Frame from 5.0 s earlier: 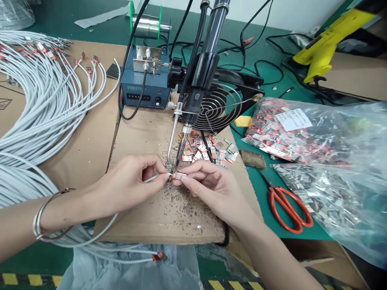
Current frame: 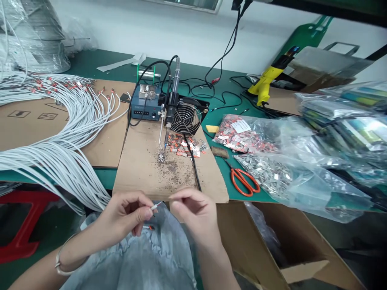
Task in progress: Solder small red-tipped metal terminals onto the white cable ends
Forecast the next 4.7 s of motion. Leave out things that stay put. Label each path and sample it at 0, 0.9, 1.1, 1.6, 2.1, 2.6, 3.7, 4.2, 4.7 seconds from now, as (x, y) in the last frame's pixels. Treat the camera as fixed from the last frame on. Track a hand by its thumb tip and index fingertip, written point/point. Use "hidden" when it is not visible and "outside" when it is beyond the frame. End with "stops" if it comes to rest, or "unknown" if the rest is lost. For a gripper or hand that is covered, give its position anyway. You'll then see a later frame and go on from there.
white cable: (154, 208) (156, 212) (153, 215) (158, 201) (156, 198) (158, 195) (160, 157) stops
left hand: (157, 210)/(152, 218) (157, 212)/(155, 222) (157, 215)/(148, 222) (161, 203)/(150, 212) (160, 198)/(149, 207) (158, 193)/(153, 204) (161, 158)/(161, 160) (161, 159)/(161, 162) (160, 159)/(160, 163)
right hand: (172, 199)/(172, 201) (157, 213)/(152, 215) (156, 209)/(149, 216) (159, 199)/(163, 207) (169, 189)/(169, 192) (170, 189)/(169, 191) (202, 156)/(199, 156) unknown

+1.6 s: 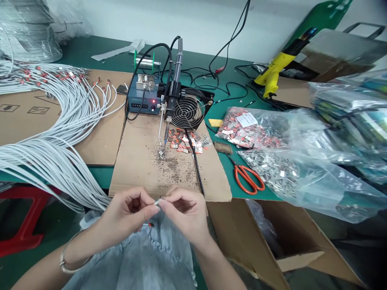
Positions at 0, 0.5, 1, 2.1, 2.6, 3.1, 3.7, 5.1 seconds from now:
white cable: (157, 203) (156, 199) (157, 196) (160, 154) (161, 156) (160, 156) (159, 156) (161, 165)
red-tipped metal terminal: hidden hidden hidden hidden hidden hidden (205, 144) (171, 167)
left hand: (160, 206)/(149, 214) (159, 200)/(148, 208) (157, 195)/(152, 205) (161, 155)/(161, 158) (161, 156)/(160, 160) (160, 156)/(159, 161) (161, 156)/(159, 161) (162, 163)/(158, 172)
right hand: (158, 201)/(162, 210) (168, 191)/(169, 193) (171, 190)/(169, 192) (204, 152)/(201, 152) unknown

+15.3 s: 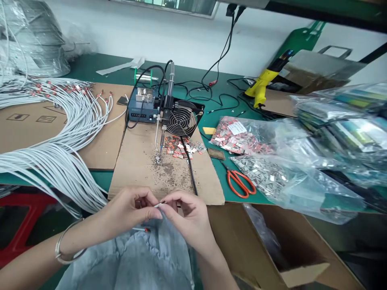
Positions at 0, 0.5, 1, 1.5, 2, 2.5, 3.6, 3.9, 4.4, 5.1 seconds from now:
white cable: (157, 206) (154, 204) (153, 195) (155, 202) (154, 196) (153, 190) (157, 158) (157, 155) stops
left hand: (163, 213)/(158, 215) (158, 209)/(153, 215) (158, 201)/(153, 204) (156, 203)/(153, 214) (158, 200)/(153, 205) (157, 191)/(148, 197) (158, 157)/(159, 162) (159, 155)/(158, 161) stops
right hand: (159, 204)/(160, 206) (156, 199)/(164, 207) (158, 197)/(154, 198) (156, 199)/(154, 203) (157, 195)/(159, 199) (167, 185)/(166, 179) (166, 157)/(164, 157) (162, 154)/(164, 154) stops

